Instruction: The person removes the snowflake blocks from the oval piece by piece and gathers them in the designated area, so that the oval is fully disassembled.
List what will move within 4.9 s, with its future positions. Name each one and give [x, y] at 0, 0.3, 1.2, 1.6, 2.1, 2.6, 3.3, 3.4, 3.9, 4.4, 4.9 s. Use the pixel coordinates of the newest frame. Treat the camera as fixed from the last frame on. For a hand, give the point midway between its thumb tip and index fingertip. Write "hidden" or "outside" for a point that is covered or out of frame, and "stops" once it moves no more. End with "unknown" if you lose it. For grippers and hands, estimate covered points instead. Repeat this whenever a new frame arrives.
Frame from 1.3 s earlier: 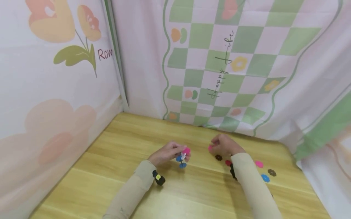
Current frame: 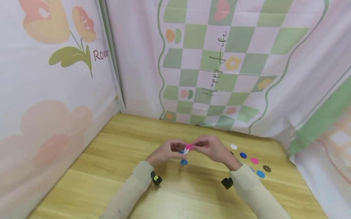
pink snowflake block: [189, 147] [190, 146] [192, 148] [193, 147] [193, 148] [195, 148] [193, 146] [193, 146] [194, 145] [194, 146] [225, 133]
blue snowflake block: [184, 162] [183, 162] [179, 166] [180, 165] [181, 165] [181, 165] [181, 162] [180, 162] [181, 162] [182, 163] [176, 162]
right hand: [198, 148] [199, 148] [197, 151] [198, 151] [199, 149] [201, 151] [200, 148] [200, 148] [200, 148] [201, 148] [232, 136]

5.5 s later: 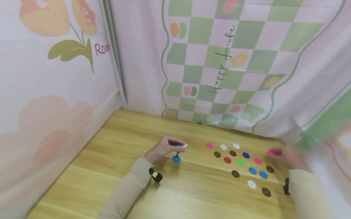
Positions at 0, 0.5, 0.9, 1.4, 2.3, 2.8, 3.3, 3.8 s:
pink snowflake block: [271, 153] [268, 158] stops
white snowflake block: [185, 146] [186, 145] [189, 147] [191, 149] [190, 151] [193, 149] [194, 153] [194, 154]
blue snowflake block: hidden hidden [183, 146] [184, 148] [184, 149] [187, 149] [188, 154] [189, 155]
brown snowflake block: [178, 154] [178, 154] [182, 154] hidden hidden hidden [186, 159] [186, 159]
blue snowflake block: [176, 159] [176, 159] [180, 159] [183, 159] [181, 159] [185, 159] [184, 163] [182, 160]
left hand: [193, 147] [193, 147] [197, 148] [199, 150] [198, 151] [197, 151] [197, 155] [198, 156]
right hand: [273, 155] [273, 159] [257, 143] [210, 149] [196, 151] [201, 149] [202, 152] [199, 155]

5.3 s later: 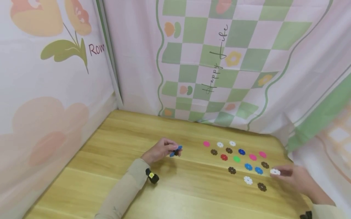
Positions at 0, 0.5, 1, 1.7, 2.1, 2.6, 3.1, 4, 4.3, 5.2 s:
white snowflake block: [275, 172] [272, 179] stops
blue snowflake block: [180, 148] [179, 147] [182, 146] [184, 145] [182, 146] [184, 151] [186, 149] [189, 153] [190, 153] [191, 156]
blue snowflake block: [172, 155] [172, 154] [174, 154] [178, 155] [175, 156] [173, 157] [175, 156] [177, 158] stops
left hand: [187, 149] [187, 148] [189, 147] [192, 146] [191, 146] [192, 149] [190, 151] [193, 154] [193, 155] [195, 157]
right hand: [280, 173] [277, 179] [267, 166] [199, 149] [190, 148] [190, 151] [192, 151] [192, 155] stops

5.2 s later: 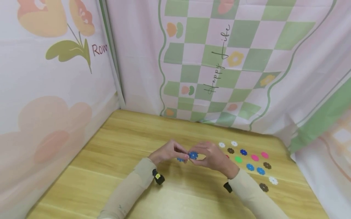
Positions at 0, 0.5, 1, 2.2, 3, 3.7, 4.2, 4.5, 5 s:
blue snowflake block: [193, 156] [194, 156] [202, 150] [285, 169] [282, 174] stops
brown snowflake block: hidden hidden [185, 154] [176, 145] [178, 144] [185, 146] [187, 147] [188, 147] [190, 146]
blue snowflake block: [180, 160] [180, 159] [176, 156] [169, 150] [171, 149] [180, 150] [181, 152] [181, 152] [185, 147]
left hand: [197, 157] [197, 157] [192, 154] [184, 146] [186, 145] [193, 146] [195, 148] [195, 149] [193, 150]
right hand: [196, 156] [196, 156] [205, 151] [286, 171] [282, 160] [220, 150] [194, 149] [193, 150] [199, 147]

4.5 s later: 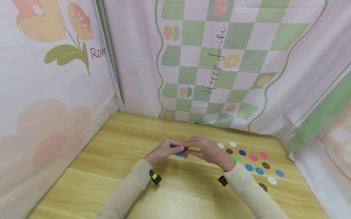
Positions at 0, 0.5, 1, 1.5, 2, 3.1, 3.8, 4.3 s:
brown snowflake block: [186, 148] [188, 147] [190, 147] [189, 147] [191, 147] [253, 144] [250, 148] [250, 149]
blue snowflake block: [179, 153] [183, 148] [184, 148] [184, 148] [184, 146] [178, 146] [189, 154] [204, 159]
left hand: [194, 150] [191, 150] [193, 149] [192, 149] [192, 147] [187, 147] [199, 155] [214, 162]
right hand: [191, 151] [197, 148] [196, 148] [193, 149] [197, 146] [256, 146] [253, 152] [254, 151]

